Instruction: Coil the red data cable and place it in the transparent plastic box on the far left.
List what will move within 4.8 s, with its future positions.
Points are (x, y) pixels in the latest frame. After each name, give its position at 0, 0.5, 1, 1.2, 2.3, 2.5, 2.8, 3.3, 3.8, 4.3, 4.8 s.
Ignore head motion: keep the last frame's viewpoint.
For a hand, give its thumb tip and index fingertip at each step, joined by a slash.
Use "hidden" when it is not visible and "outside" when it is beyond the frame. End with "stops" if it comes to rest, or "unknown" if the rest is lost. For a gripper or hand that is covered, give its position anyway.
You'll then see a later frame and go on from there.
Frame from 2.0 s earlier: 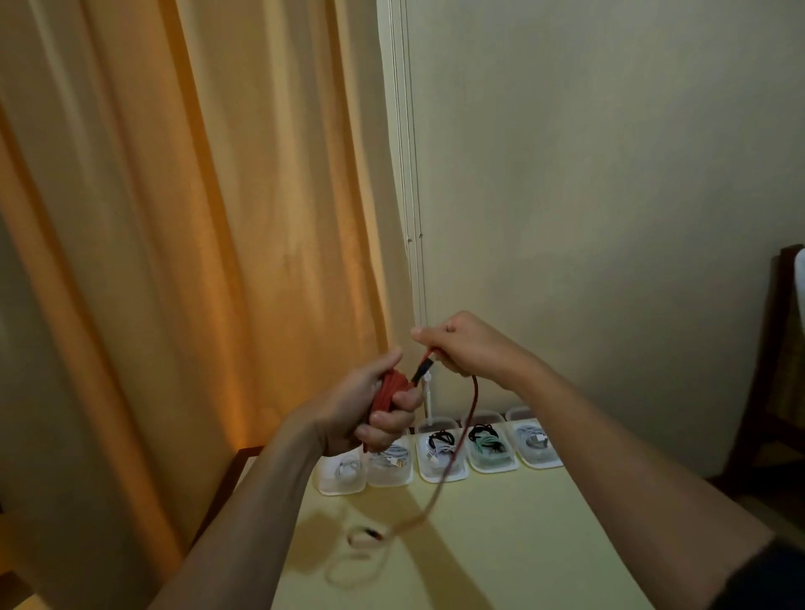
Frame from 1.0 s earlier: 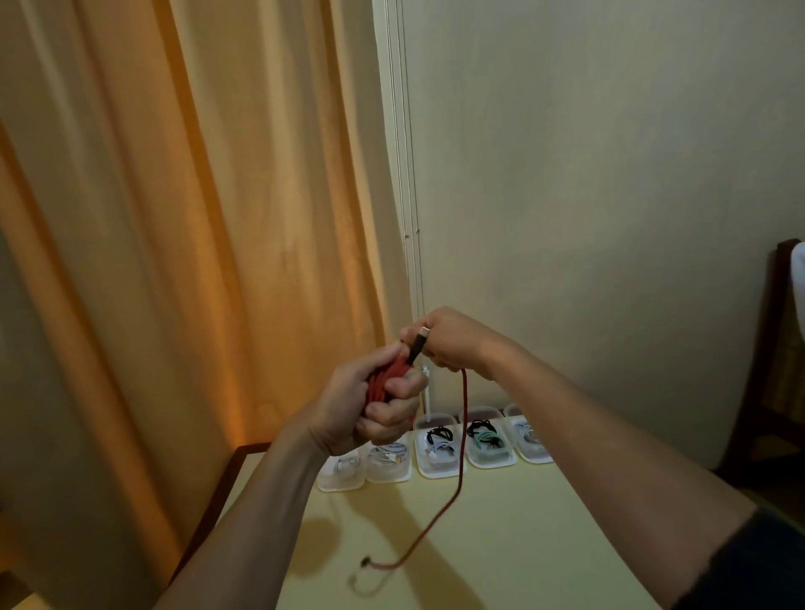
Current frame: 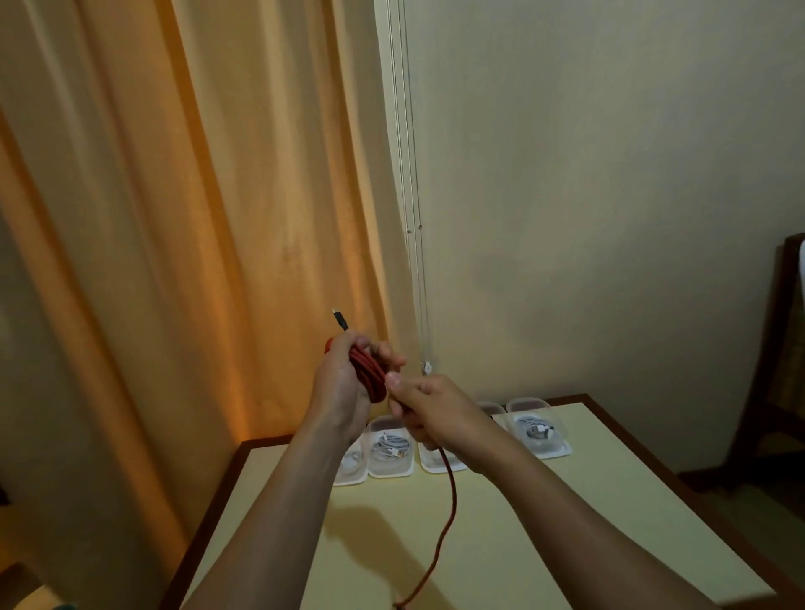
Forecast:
red data cable: (366, 371) (372, 419) (370, 431) (377, 436) (378, 477) (395, 484) (395, 522) (407, 539) (418, 525) stops
left hand: (361, 331)/(367, 347) (386, 378)/(378, 402) (376, 395)/(375, 419) (382, 390)/(376, 417) (408, 450)/(394, 473) (426, 464)/(408, 485) (426, 491)/(422, 518) (426, 523)/(434, 553) (425, 506)/(417, 526) (415, 524)/(418, 522) (423, 515)/(424, 519)
right hand: (387, 373)/(398, 414) (398, 374)/(390, 362) (394, 476)/(377, 529) (399, 472)/(425, 499) (405, 439)/(416, 447) (391, 432)/(370, 445) (388, 456)/(393, 492) (404, 490)/(422, 526) (414, 477)/(426, 513) (417, 486)/(431, 525) (420, 482)/(433, 521)

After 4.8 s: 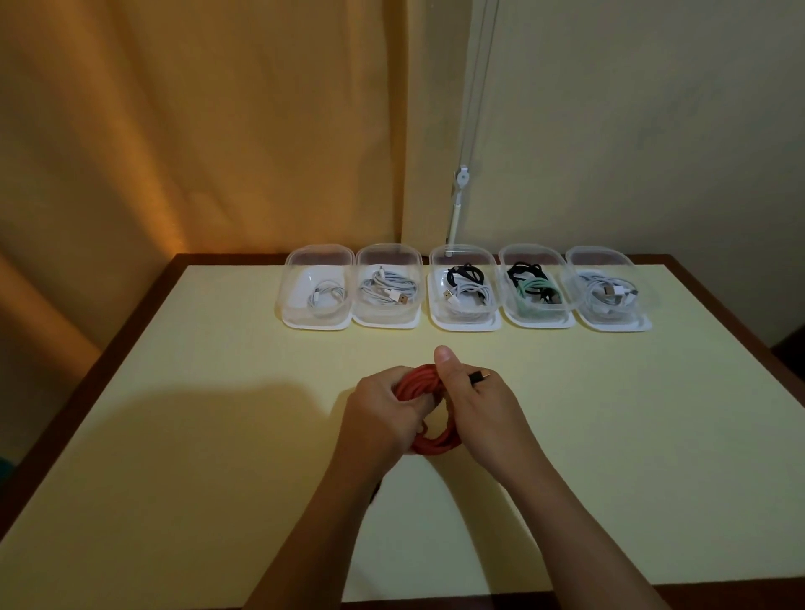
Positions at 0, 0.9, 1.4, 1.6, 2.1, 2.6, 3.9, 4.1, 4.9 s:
red data cable: (426, 409) (448, 399) (457, 397) (455, 397) (437, 395) (422, 399) (456, 382) stops
left hand: (434, 393)/(436, 400) (439, 382)/(424, 399) (411, 376)/(425, 405) (438, 397)/(421, 413) (443, 388)/(406, 382) (433, 382)/(424, 401) (419, 383)/(416, 398) (412, 376)/(428, 392) (437, 380)/(427, 395)
right hand: (440, 347)/(458, 413) (463, 340)/(450, 394) (466, 340)/(462, 382) (468, 339)/(461, 382) (459, 340)/(448, 392) (430, 352)/(431, 392) (485, 326)/(481, 379) (493, 329)/(469, 366) (494, 331)/(464, 364)

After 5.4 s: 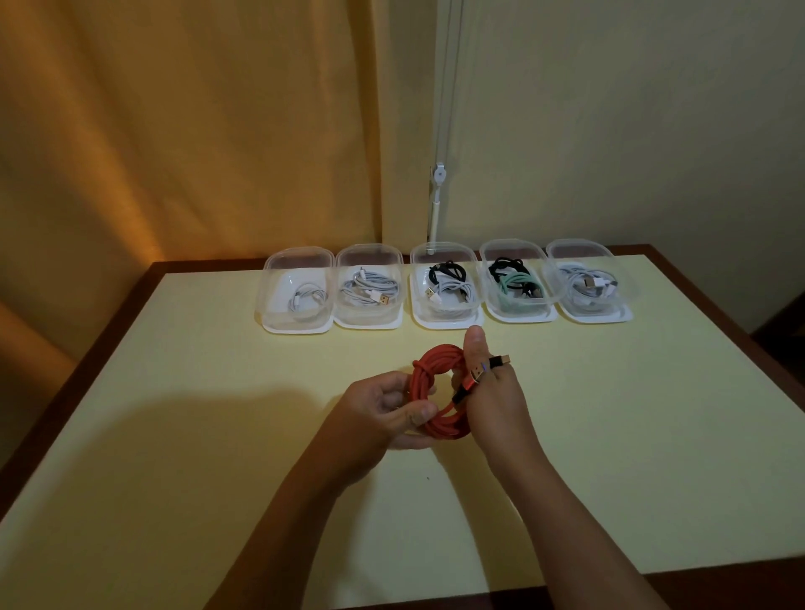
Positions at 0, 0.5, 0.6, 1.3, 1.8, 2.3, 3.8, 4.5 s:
red data cable: (440, 391) (424, 364) (427, 364) (430, 368) (416, 359) (422, 359) (431, 366) (401, 360)
left hand: (433, 406)/(435, 392) (408, 373)/(419, 371) (412, 374)/(419, 369) (417, 377)/(414, 373) (406, 366)/(406, 362) (417, 372)/(413, 367) (422, 389)/(419, 370) (388, 378)/(388, 362)
right hand: (475, 322)/(447, 391) (429, 352)/(414, 358) (422, 354)/(411, 356) (421, 382)/(427, 363) (426, 359)/(435, 320) (435, 358)/(444, 349) (434, 374)/(438, 354) (418, 371)/(408, 349)

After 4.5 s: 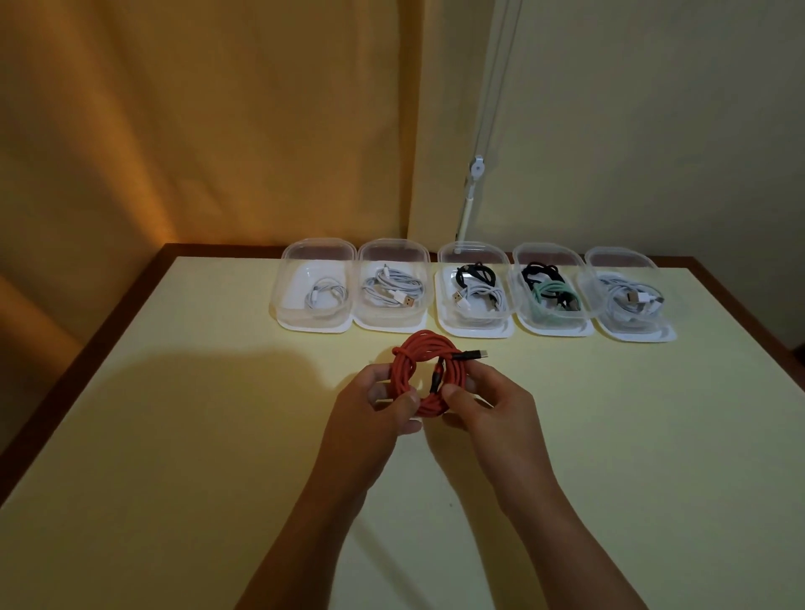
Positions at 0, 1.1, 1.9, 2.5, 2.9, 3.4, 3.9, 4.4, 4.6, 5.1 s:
red data cable: (428, 372) (310, 267) (306, 288) (290, 282) (294, 286) (302, 286) (301, 260) (283, 300) (283, 300) hidden
clear plastic box with small white cable: (314, 283) (314, 283) (314, 283) (314, 283) (314, 283) (315, 281) (318, 257) (298, 293) (295, 298) (312, 331)
white plastic lid: (314, 319) (314, 319) (314, 319) (314, 319) (314, 319) (314, 319) (311, 320) (193, 288) (221, 241) (297, 284)
left hand: (412, 391)/(413, 374) (264, 349)/(282, 341) (245, 360)/(267, 351) (227, 357)/(252, 346) (234, 355)/(260, 349) (267, 339)/(277, 322) (297, 339)/(302, 329) (181, 326)/(174, 314) (210, 295)/(209, 283) (275, 326)/(279, 319)
right hand: (446, 387)/(437, 362) (324, 272)/(316, 250) (303, 278)/(317, 274) (283, 293)/(283, 302) (271, 308)/(288, 304) (327, 305)/(314, 288) (334, 281)/(326, 280) (313, 314)/(300, 315) (300, 317)/(296, 304) (311, 288)/(318, 271)

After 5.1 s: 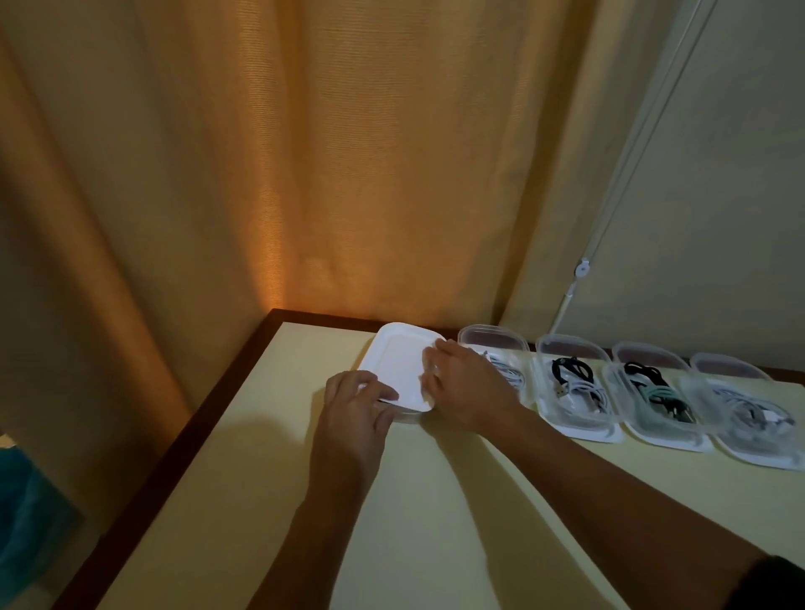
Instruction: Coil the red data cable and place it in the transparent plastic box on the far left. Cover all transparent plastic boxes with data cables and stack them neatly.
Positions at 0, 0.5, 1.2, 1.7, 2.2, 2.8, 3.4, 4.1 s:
clear plastic box with small white cable: (405, 410) (409, 408) (408, 405) (396, 399) (311, 374) (282, 364) stops
white plastic lid: (402, 363) (404, 366) (404, 365) (396, 360) (308, 340) (295, 336) stops
clear plastic box with white cables: (498, 360) (498, 360) (498, 360) (498, 360) (498, 360) (498, 360) (515, 368) (513, 374)
white plastic lid: (512, 414) (512, 414) (512, 414) (512, 414) (512, 414) (500, 412) (488, 409) (400, 377)
left hand: (387, 406)/(391, 399) (392, 371)/(385, 347) (408, 378)/(381, 341) (391, 371)/(367, 340) (279, 365)/(274, 350) (372, 339)/(375, 333) (489, 425)/(495, 398) (404, 424)/(405, 414)
right hand: (421, 370)/(423, 353) (421, 386)/(418, 351) (414, 388)/(417, 343) (422, 372)/(425, 349) (331, 347)/(338, 337) (411, 343)/(407, 321) (528, 403)/(511, 383) (528, 395)/(523, 399)

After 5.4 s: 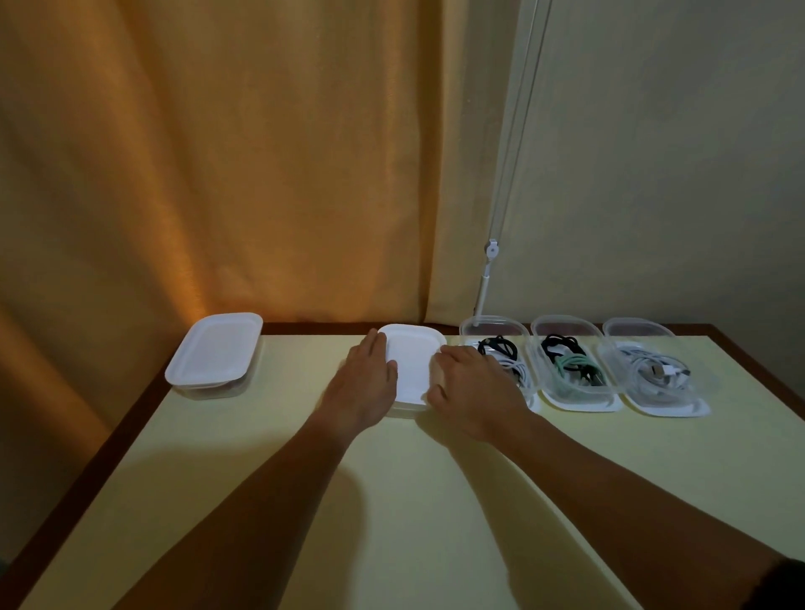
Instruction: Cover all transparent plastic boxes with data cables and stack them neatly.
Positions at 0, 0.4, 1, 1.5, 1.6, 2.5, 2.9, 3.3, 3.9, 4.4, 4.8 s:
clear plastic box with white cables: (411, 400) (413, 404) (361, 392) (300, 385) (295, 384) (284, 383) stops
white plastic lid: (411, 362) (413, 366) (362, 358) (302, 351) (297, 351) (287, 354) stops
clear plastic box with black and white cables: (499, 353) (499, 353) (499, 353) (499, 353) (499, 353) (499, 353) (500, 361) (506, 343) (481, 385) (489, 404) (481, 404)
white plastic lid: (530, 402) (530, 402) (530, 402) (530, 402) (530, 402) (530, 402) (500, 403) (464, 383) (463, 340) (489, 366) (482, 365)
left hand: (391, 356)/(382, 328) (394, 368)/(382, 336) (344, 359)/(332, 325) (266, 358)/(252, 336) (260, 356)/(249, 338) (433, 379)/(441, 364) (489, 417)/(493, 394) (446, 410)/(453, 405) (443, 364)/(444, 362) (490, 396)/(480, 387) (467, 370)/(457, 336)
right hand: (430, 381)/(437, 359) (431, 386)/(439, 363) (382, 372)/(386, 345) (319, 365)/(327, 337) (314, 364)/(321, 336) (524, 390)/(504, 363) (539, 391)/(521, 378) (544, 370)/(536, 377) (515, 413)/(507, 389) (518, 383)/(519, 373) (515, 383)/(516, 373)

